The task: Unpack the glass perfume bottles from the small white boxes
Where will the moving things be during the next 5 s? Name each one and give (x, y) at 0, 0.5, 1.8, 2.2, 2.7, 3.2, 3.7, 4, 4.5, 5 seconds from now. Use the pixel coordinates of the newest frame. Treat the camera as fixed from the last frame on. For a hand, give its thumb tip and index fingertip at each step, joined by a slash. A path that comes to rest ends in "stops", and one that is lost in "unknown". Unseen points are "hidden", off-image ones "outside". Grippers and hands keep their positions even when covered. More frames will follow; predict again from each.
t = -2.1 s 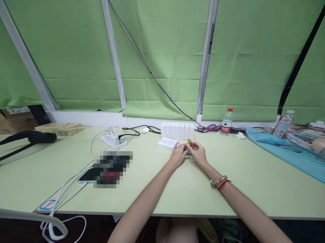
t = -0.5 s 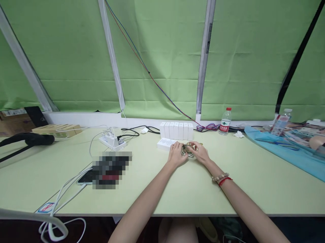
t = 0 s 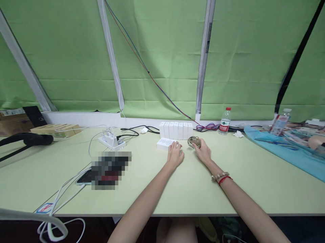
round greenish glass perfume bottle: (194, 142) (209, 140) (206, 140) stops
small white perfume box: (166, 144) (167, 142) (172, 146) stops
right hand: (194, 143)/(197, 140) (208, 139)/(213, 136) (186, 151)/(184, 151) (183, 156)/(182, 153) (182, 157)/(184, 152) (184, 156)/(186, 152) (185, 153)/(186, 154) (184, 153)/(186, 156) (184, 155)/(185, 150) (184, 155)/(185, 149)

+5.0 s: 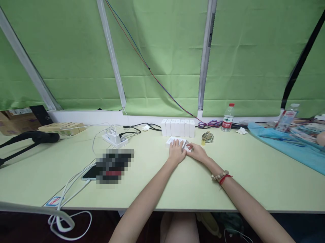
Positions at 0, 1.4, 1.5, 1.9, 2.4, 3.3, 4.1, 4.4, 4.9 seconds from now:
small white perfume box: (176, 143) (174, 143) (174, 142) (173, 141) (174, 142) (175, 142) (191, 147) (190, 146) (209, 131)
white cardboard box insert: hidden (188, 145) (188, 144) (195, 137) (232, 130) (235, 141) (240, 143) stops
left hand: (184, 149)/(183, 142) (182, 145)/(181, 143) (181, 144)/(180, 142) (180, 143)/(178, 141) (181, 145)/(178, 142) (181, 148)/(180, 143) (184, 147)/(186, 144) (184, 146)/(184, 144) (185, 144)/(182, 138)
right hand: (185, 152)/(186, 146) (192, 142)/(191, 145) (192, 143)/(191, 145) (206, 135)/(202, 133) (237, 141)/(238, 138) (242, 144)/(248, 140) (190, 150)/(190, 142) (189, 151)/(189, 142) (208, 135)/(215, 128)

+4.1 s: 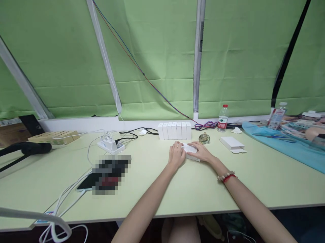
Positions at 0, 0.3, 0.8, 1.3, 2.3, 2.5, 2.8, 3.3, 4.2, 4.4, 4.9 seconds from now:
small white perfume box: (188, 149) (188, 149) (205, 132) (217, 138) (221, 141) (221, 141) (223, 143) stops
left hand: (182, 150)/(184, 146) (181, 149)/(182, 147) (183, 147)/(179, 141) (184, 148)/(182, 143) (184, 149)/(182, 144) (184, 149)/(183, 144) (184, 152)/(184, 149) (187, 155)/(187, 152) (186, 156)/(187, 145) (186, 156)/(187, 147) (186, 157)/(186, 148)
right hand: (188, 153)/(188, 145) (187, 154)/(187, 145) (205, 136)/(211, 129) (215, 138)/(222, 136) (218, 145)/(223, 140) (218, 141)/(224, 134) (198, 144)/(194, 140) (188, 152)/(185, 147) (186, 143)/(191, 135) (187, 140)/(192, 136) (187, 139)/(191, 138)

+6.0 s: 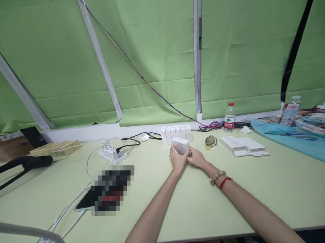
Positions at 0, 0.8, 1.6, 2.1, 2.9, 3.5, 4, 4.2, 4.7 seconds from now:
left hand: (188, 149)/(174, 143) (180, 156)/(179, 143) stops
right hand: (187, 157)/(185, 152) (186, 153)/(184, 148) (187, 152)/(184, 147) (189, 150)/(188, 143) (188, 152)/(188, 148) (191, 151)/(190, 144) (190, 151)/(188, 148) (188, 154)/(186, 149) (190, 151)/(186, 145)

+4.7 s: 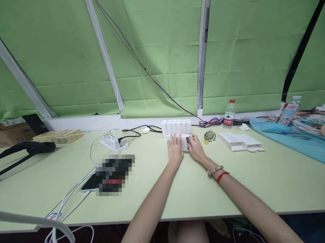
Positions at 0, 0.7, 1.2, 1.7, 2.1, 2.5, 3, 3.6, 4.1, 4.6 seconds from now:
small white perfume box: (178, 142) (173, 141) (172, 140) (173, 140) (174, 139) (174, 138) (173, 139) (171, 139) (171, 139) (167, 139)
left hand: (180, 149)/(180, 135) (188, 150)/(190, 137) (185, 146)/(182, 135) (186, 151)/(183, 137) (184, 145)/(184, 137) (184, 143)/(183, 136) (184, 143)/(182, 136) (183, 144)/(181, 135) (183, 143)/(181, 134) (178, 142)/(178, 136)
right hand: (189, 144)/(185, 138) (188, 144)/(184, 140) (186, 143)/(184, 140) (187, 144)/(186, 140) (186, 146)/(186, 143) (186, 148)/(188, 146) (186, 148)/(189, 147) (186, 145)/(184, 144) (188, 142)/(185, 140) (186, 146)/(184, 141)

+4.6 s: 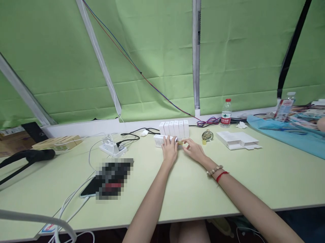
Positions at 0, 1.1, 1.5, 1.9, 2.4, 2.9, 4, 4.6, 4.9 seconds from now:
round pinkish glass perfume bottle with gold cap: (180, 142) (181, 144) (181, 144) (181, 145) (182, 145) (182, 145) (189, 145) (187, 145) (186, 146)
left hand: (177, 143)/(176, 137) (177, 143)/(178, 137) (177, 143)/(178, 137) (177, 142)/(178, 137) (178, 143)/(178, 136) (178, 143)/(178, 136) (171, 144)/(173, 137) (191, 148)/(185, 138) (191, 150)/(185, 141)
right hand: (184, 147)/(182, 142) (183, 145)/(181, 143) (183, 148)/(183, 145) (184, 148)/(184, 145) (183, 150)/(185, 146) (184, 150)/(186, 146) (192, 136)/(192, 138) (187, 139)/(187, 138) (185, 142)/(186, 141)

